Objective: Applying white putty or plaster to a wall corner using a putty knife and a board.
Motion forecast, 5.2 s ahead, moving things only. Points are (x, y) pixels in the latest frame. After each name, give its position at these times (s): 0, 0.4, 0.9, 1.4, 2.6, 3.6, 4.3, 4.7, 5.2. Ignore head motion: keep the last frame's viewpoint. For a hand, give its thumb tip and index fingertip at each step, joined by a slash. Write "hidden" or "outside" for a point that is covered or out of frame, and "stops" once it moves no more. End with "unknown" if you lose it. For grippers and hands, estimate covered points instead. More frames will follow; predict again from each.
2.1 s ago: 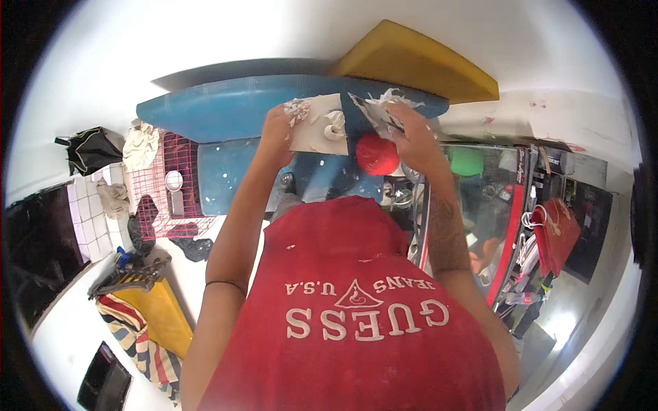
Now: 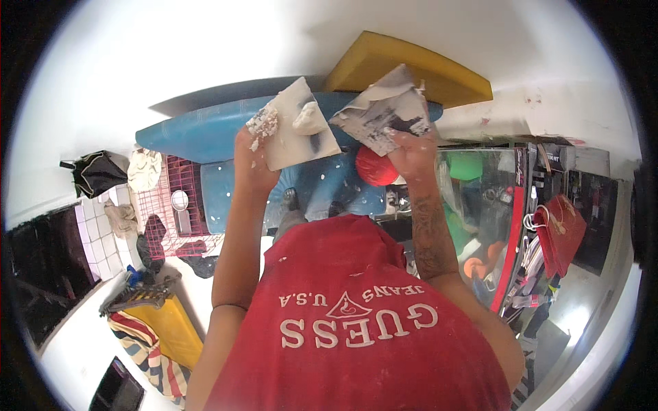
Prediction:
square putty board with white putty lump: (294, 125) (299, 128) (297, 121) (301, 117) (260, 121) (255, 141) (236, 172) stops
wide metal putty scraper blade: (382, 111) (363, 135) (375, 127) (337, 136) hidden hidden hidden hidden hidden
left hand: (285, 124)/(287, 111) (290, 127)/(286, 118) (276, 120)/(284, 113) (294, 119)/(296, 114) (245, 118)/(250, 111) (242, 142)/(242, 134) (225, 179)/(225, 168) (224, 185)/(224, 176) (222, 183)/(224, 173)
right hand: (388, 138)/(392, 116) (363, 160)/(368, 125) (379, 151)/(370, 127) (352, 157)/(333, 140) unknown

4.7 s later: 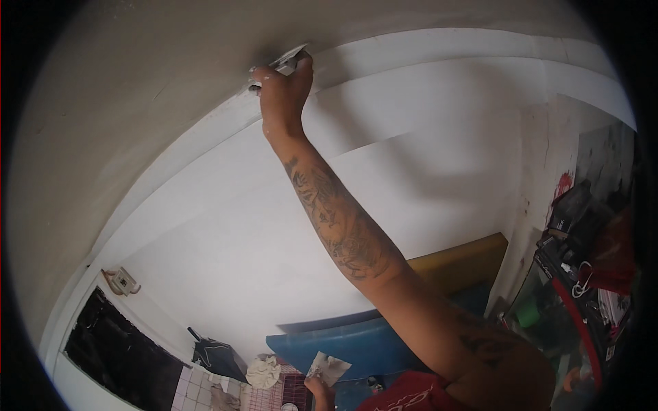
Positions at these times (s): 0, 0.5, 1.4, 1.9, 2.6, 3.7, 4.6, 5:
square putty board with white putty lump: (328, 369) (331, 371) (334, 369) (333, 372) (332, 374) (318, 319) (321, 326) (324, 326)
wide metal putty scraper blade: (278, 68) (250, 110) (295, 76) (291, 74) (274, 66) (356, 288) (351, 313) (349, 325)
left hand: (319, 369)/(320, 366) (319, 372)/(322, 368) (329, 369)/(327, 364) (330, 379)/(326, 371) (326, 379)/(324, 374) (296, 325)/(303, 317) (313, 329)/(311, 325) (318, 328)/(317, 324)
right hand: (263, 72)/(285, 55) (240, 120)/(272, 80) (305, 63)/(313, 61) (296, 63)/(307, 58) (255, 74)/(280, 52) (365, 302)/(364, 279) (368, 321)/(351, 315) (360, 336)/(346, 332)

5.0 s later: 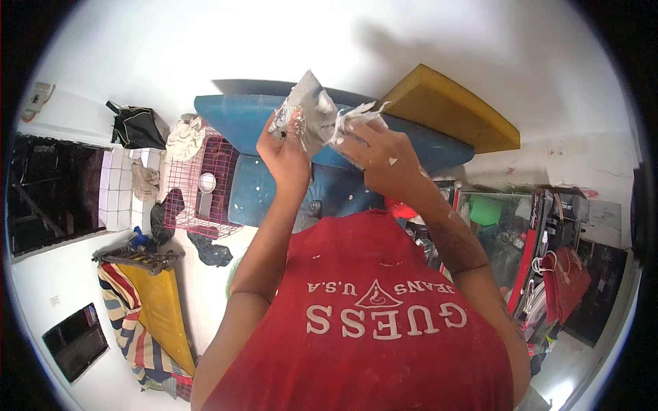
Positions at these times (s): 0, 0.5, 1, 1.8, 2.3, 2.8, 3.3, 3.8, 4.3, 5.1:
square putty board with white putty lump: (306, 113) (282, 121) (298, 121) (276, 128) (275, 138) (255, 168) (253, 167) (262, 167) (268, 166) (268, 165)
wide metal putty scraper blade: (352, 128) (384, 119) hidden hidden hidden hidden hidden hidden hidden hidden
left hand: (296, 114)/(294, 106) (264, 123)/(270, 112) (278, 120)/(284, 114) (262, 129)/(266, 120) (259, 138)/(263, 131) (252, 173)/(248, 164) (253, 174)/(245, 164) (250, 172)/(251, 166) (257, 168)/(261, 163) (264, 176)/(260, 164)
right hand: (362, 152)/(344, 138) (397, 130)/(397, 108) unknown

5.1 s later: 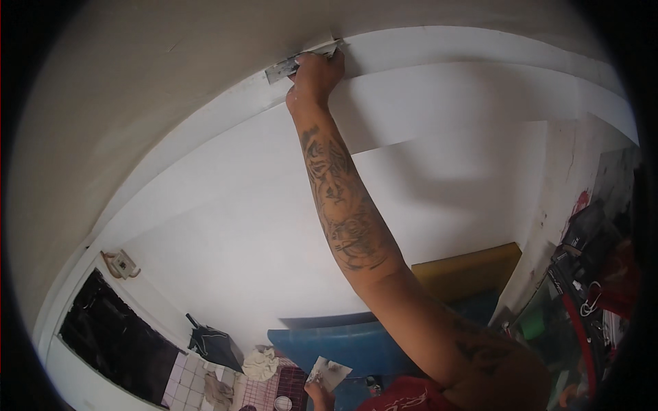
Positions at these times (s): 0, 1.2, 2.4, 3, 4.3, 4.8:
wide metal putty scraper blade: (303, 62) (280, 88) (279, 75) (257, 62) (318, 59) hidden
left hand: (326, 382)/(322, 374) (332, 384)/(329, 377) (327, 387)/(321, 381) (317, 391)/(317, 386) (336, 382)/(335, 380) (335, 370)/(337, 368)
right hand: (312, 56)/(322, 47) (283, 91)/(307, 64) (285, 63)/(299, 58) (226, 75)/(260, 57) (336, 48)/(342, 42) unknown

